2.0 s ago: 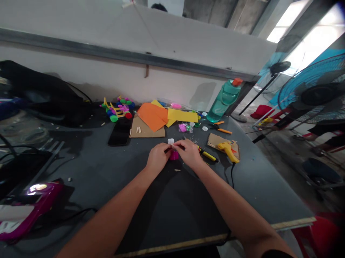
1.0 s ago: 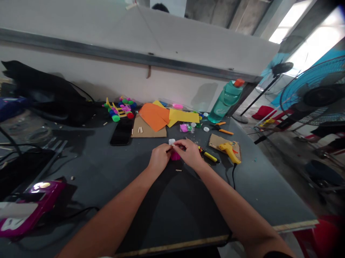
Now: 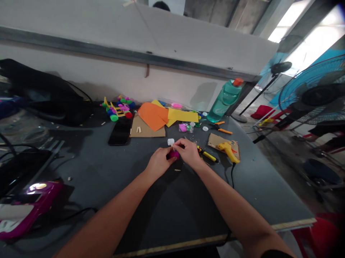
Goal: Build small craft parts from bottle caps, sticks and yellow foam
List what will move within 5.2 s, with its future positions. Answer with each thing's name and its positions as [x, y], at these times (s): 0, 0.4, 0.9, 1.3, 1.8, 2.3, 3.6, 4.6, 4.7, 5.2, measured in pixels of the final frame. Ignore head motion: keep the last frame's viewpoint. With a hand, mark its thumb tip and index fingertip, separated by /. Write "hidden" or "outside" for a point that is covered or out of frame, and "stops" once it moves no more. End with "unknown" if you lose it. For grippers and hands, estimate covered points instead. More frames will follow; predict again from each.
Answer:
left hand: [176, 157]/[176, 153] [176, 157]/[175, 154] [176, 157]/[176, 154] [176, 157]/[176, 153] [174, 158]/[173, 143] [165, 153]/[170, 142] [168, 154]/[173, 150] [169, 155]/[173, 151] [168, 155]/[173, 150] [169, 155]/[172, 147]
right hand: [175, 145]/[174, 147] [175, 145]/[174, 148] [176, 145]/[174, 148] [175, 145]/[174, 147] [184, 144]/[181, 137] [182, 155]/[176, 149] [179, 146]/[178, 148] [173, 150]/[172, 148] stops

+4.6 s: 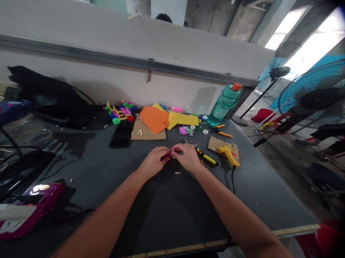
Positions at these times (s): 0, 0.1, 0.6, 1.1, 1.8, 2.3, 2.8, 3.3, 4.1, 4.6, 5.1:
yellow hot glue gun: [227, 153] [227, 153] [227, 153] [227, 153] [226, 151] [229, 144] [193, 155] stops
left hand: [169, 158]/[174, 154] [169, 158]/[173, 153] [169, 157]/[172, 150] [170, 158]/[172, 151] [167, 156]/[170, 148] [165, 152]/[171, 141] [167, 154]/[173, 146] stops
right hand: [173, 152]/[172, 150] [173, 152]/[173, 151] [174, 151]/[173, 151] [173, 153]/[171, 143] [225, 157]/[235, 153] [226, 147]/[221, 147] [194, 154]/[189, 163] stops

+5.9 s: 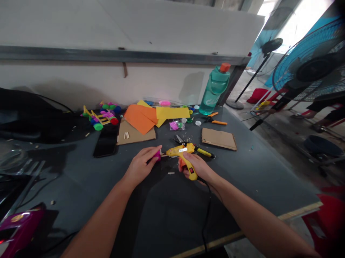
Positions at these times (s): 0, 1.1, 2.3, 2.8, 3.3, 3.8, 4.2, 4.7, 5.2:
yellow hot glue gun: [183, 154] [208, 144] [218, 144] stops
left hand: [156, 157]/[162, 147] [157, 157]/[162, 147] [156, 159]/[159, 146] [159, 161]/[158, 151] stops
right hand: [182, 152]/[181, 165] [204, 154]/[198, 146] [165, 153]/[162, 146] [158, 152]/[160, 152] [160, 151]/[161, 153] [160, 152]/[161, 153] [160, 152]/[161, 154] [159, 154]/[158, 152] [167, 149]/[163, 147]

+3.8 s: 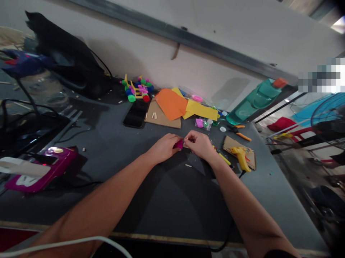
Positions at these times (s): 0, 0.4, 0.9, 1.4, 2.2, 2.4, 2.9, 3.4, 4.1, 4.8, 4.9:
left hand: [181, 149]/[184, 142] [181, 148]/[184, 142] [181, 149]/[184, 141] [180, 149]/[185, 140] [172, 143]/[182, 134] [172, 143]/[181, 135] [173, 142]/[181, 137] [173, 142]/[181, 137] [169, 140]/[178, 134] [175, 141]/[182, 135] [176, 141]/[182, 135]
right hand: [187, 141]/[186, 143] [186, 141]/[186, 143] [185, 143]/[184, 141] [195, 141]/[190, 137] [188, 148]/[186, 143] [192, 149]/[188, 144] [226, 123]/[223, 125] unknown

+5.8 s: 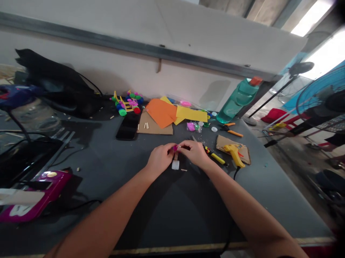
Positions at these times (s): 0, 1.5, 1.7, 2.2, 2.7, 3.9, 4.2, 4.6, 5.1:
left hand: [173, 150]/[178, 145] [177, 153]/[178, 150] [177, 153]/[178, 150] [175, 152]/[178, 150] [176, 152]/[179, 150] [167, 149]/[171, 148] [163, 149]/[173, 138] [176, 156]/[179, 148] [180, 158]/[180, 154]
right hand: [179, 148]/[177, 149] [179, 149]/[177, 151] [178, 149]/[177, 150] [180, 149]/[179, 149] [180, 148]/[180, 150] [173, 162]/[183, 156] [176, 164]/[181, 158] [191, 158]/[187, 154] [180, 152]/[180, 151]

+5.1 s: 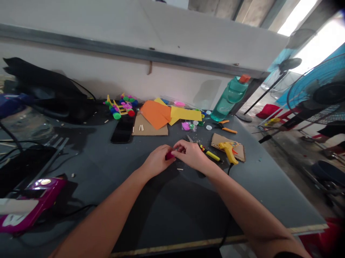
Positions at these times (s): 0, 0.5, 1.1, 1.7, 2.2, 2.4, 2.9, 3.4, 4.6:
pink and white bottle cap and stick assembly: [171, 155] [172, 155] [173, 154] [179, 155] stops
left hand: [175, 158]/[175, 154] [175, 159]/[175, 155] [175, 159]/[176, 154] [175, 160]/[176, 153] [170, 149]/[176, 145] [173, 152]/[178, 148] [178, 152]/[180, 151] [178, 153]/[179, 154] [174, 154]/[179, 151]
right hand: [174, 152]/[174, 151] [177, 151]/[177, 153] [177, 150]/[177, 153] [184, 140]/[183, 137] [184, 159]/[181, 151] [185, 159]/[181, 152] [186, 159]/[181, 148] [186, 159]/[182, 148] [190, 158]/[186, 149]

